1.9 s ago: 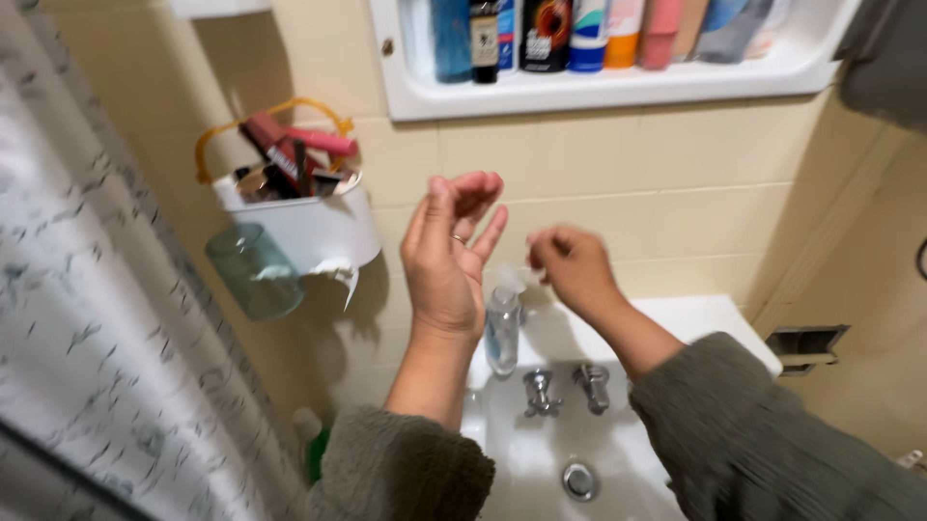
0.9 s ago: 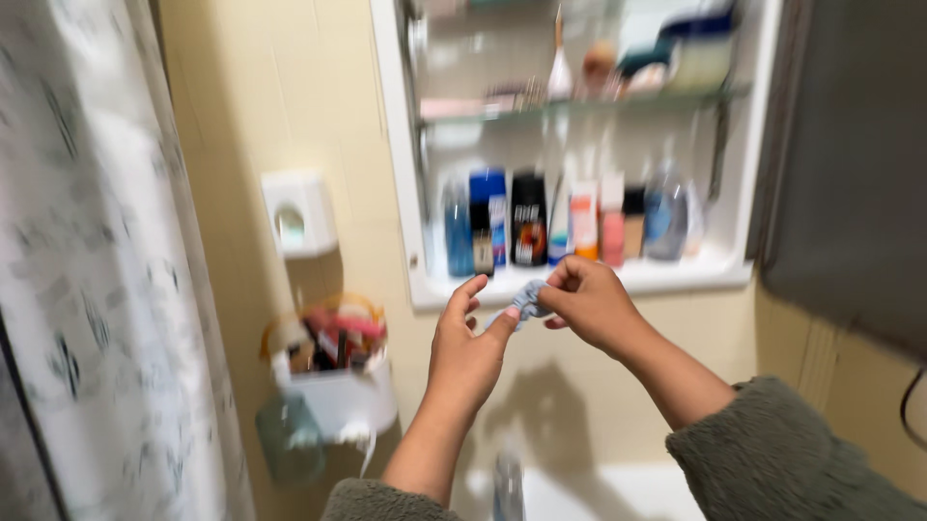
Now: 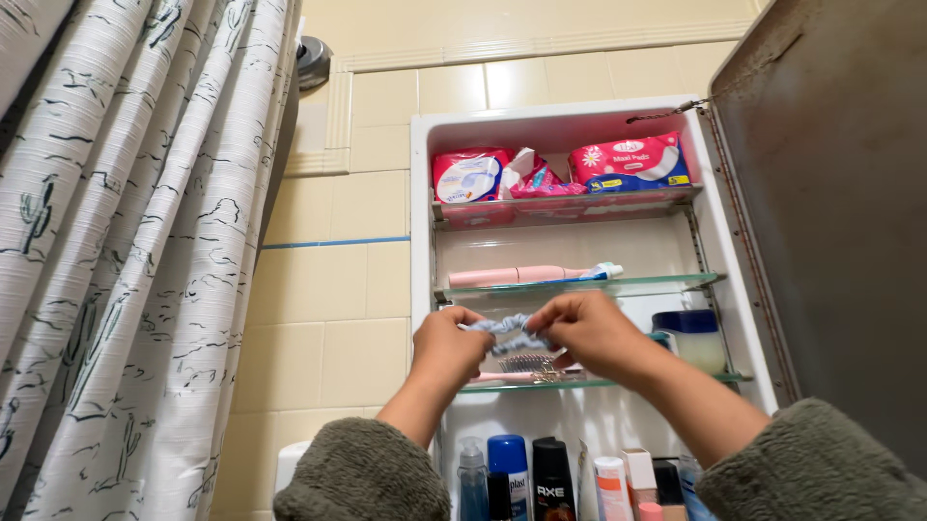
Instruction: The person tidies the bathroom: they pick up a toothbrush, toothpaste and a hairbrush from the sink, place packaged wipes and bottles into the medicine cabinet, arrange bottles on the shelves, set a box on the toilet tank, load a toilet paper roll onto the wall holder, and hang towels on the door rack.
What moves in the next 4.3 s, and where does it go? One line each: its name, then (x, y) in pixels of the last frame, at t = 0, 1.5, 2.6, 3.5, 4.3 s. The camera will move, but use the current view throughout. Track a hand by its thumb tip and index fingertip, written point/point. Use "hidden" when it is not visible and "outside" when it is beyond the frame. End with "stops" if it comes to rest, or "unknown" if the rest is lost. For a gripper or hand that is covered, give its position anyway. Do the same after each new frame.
left hand: (488, 337)/(482, 331) (471, 394)/(480, 384) outside outside outside
right hand: (543, 329)/(531, 329) (504, 378)/(498, 373) outside outside outside

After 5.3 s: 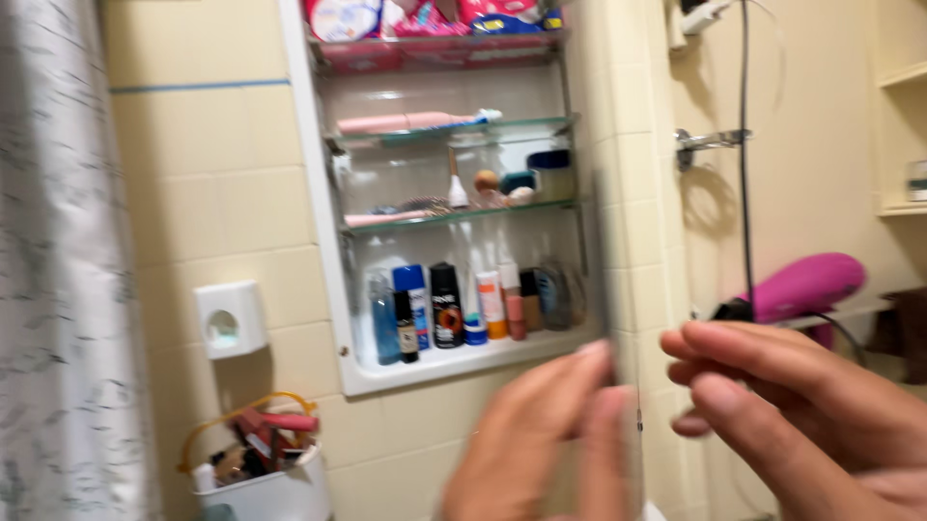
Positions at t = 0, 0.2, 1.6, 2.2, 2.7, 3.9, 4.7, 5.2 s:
mirrored cabinet door: (597, 188) (526, 221) (483, 237) (489, 295) (461, 392) hidden hidden hidden
left hand: (617, 388)/(595, 346) (458, 374)/(434, 334) (363, 328)/(333, 304) (361, 316)/(332, 291) (418, 406)/(431, 399) outside outside outside
right hand: (720, 395)/(709, 329) (676, 279)/(647, 246) (423, 336)/(414, 296) (420, 327)/(408, 296) (518, 370)/(497, 363) outside outside outside

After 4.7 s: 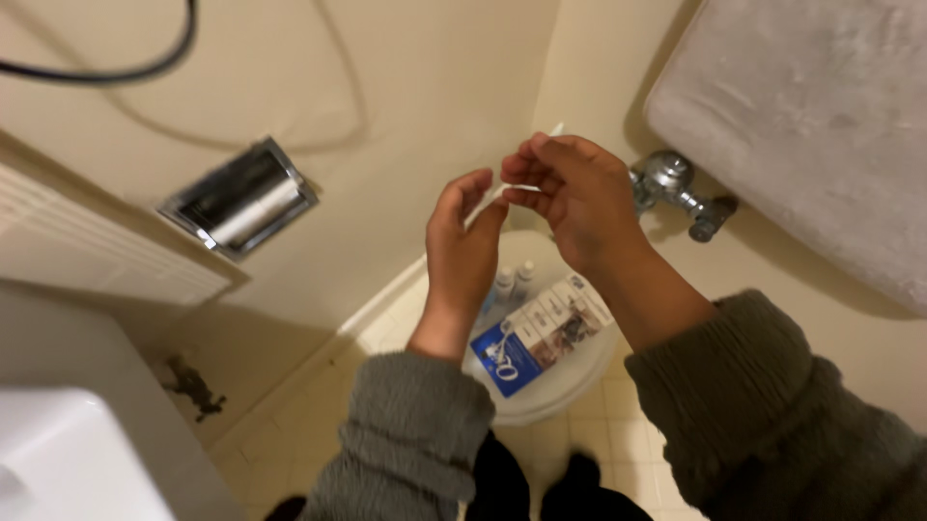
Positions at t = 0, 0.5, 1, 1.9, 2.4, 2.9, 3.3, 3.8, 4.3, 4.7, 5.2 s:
blue air freshener can: (488, 301) (488, 265) (479, 272) (609, 45) outside outside outside outside outside stops
small white spray bottle with orange text: (521, 282) (521, 282) (526, 275) (575, 224) outside outside outside outside outside stops
left hand: (502, 200)/(488, 174) (510, 297)/(477, 243) (492, 283)/(460, 248) outside unknown
right hand: (549, 138)/(534, 149) (516, 223)/(510, 228) (534, 272)/(528, 246) (597, 200)/(586, 189) unknown

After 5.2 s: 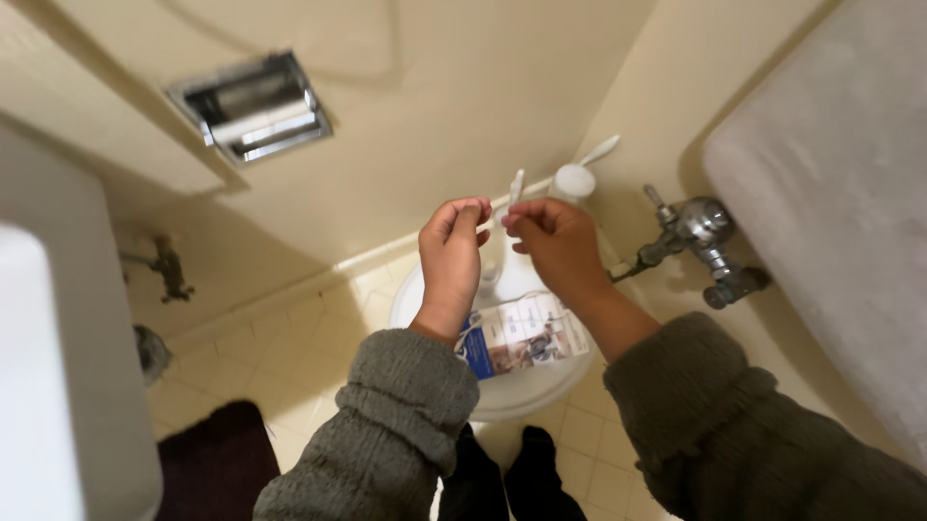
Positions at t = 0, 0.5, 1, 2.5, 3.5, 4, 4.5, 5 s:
small white spray bottle with yellow-green label: (488, 282) (494, 265) (536, 217) hidden hidden hidden hidden hidden
Q-tips box: (521, 336) (521, 336) (521, 336) (521, 336) (521, 336) (507, 335) (505, 327) (544, 254)
left hand: (471, 206)/(486, 206) (489, 270)/(489, 253) (538, 232)/(538, 194) unknown
right hand: (516, 217)/(511, 213) (495, 270)/(493, 254) (546, 203)/(556, 181) unknown

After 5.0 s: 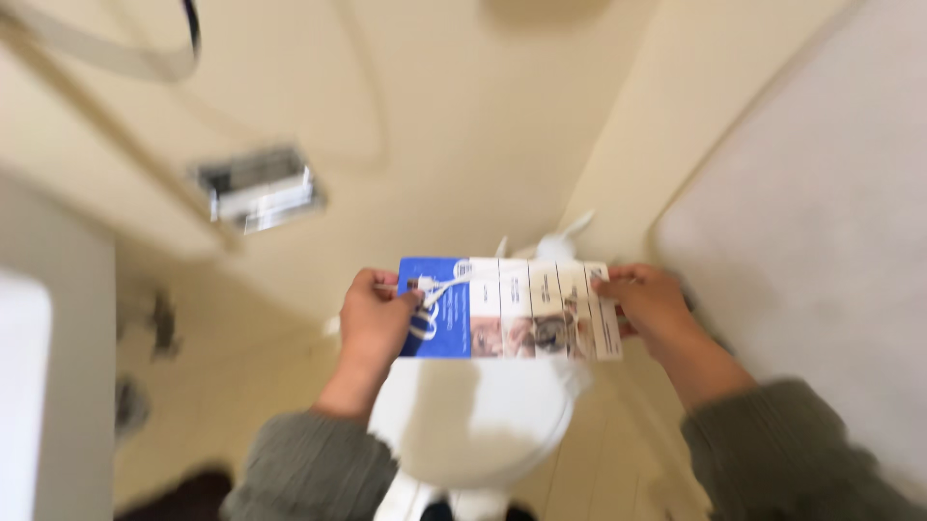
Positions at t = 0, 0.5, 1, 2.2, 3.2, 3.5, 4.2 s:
Q-tips box: (507, 308) outside hidden hidden hidden hidden hidden
left hand: (417, 293)/(397, 286) outside unknown
right hand: (597, 283)/(604, 281) outside unknown

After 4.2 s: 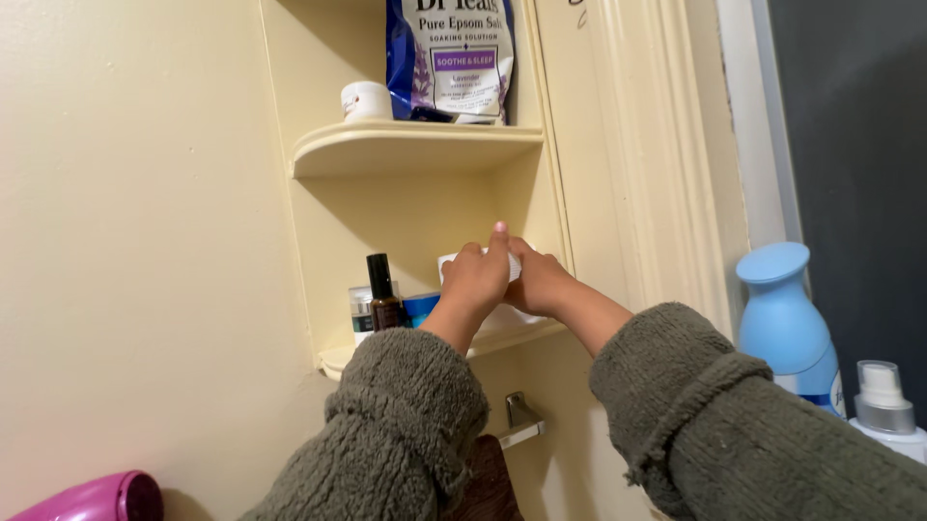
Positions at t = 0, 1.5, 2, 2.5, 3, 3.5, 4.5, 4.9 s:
toilet paper roll: (485, 282) outside outside outside outside outside outside outside
left hand: (510, 210)/(481, 245) outside/(171, 460) outside outside outside outside outside outside
right hand: (488, 291)/(503, 240) outside/(306, 470) outside outside outside outside outside outside

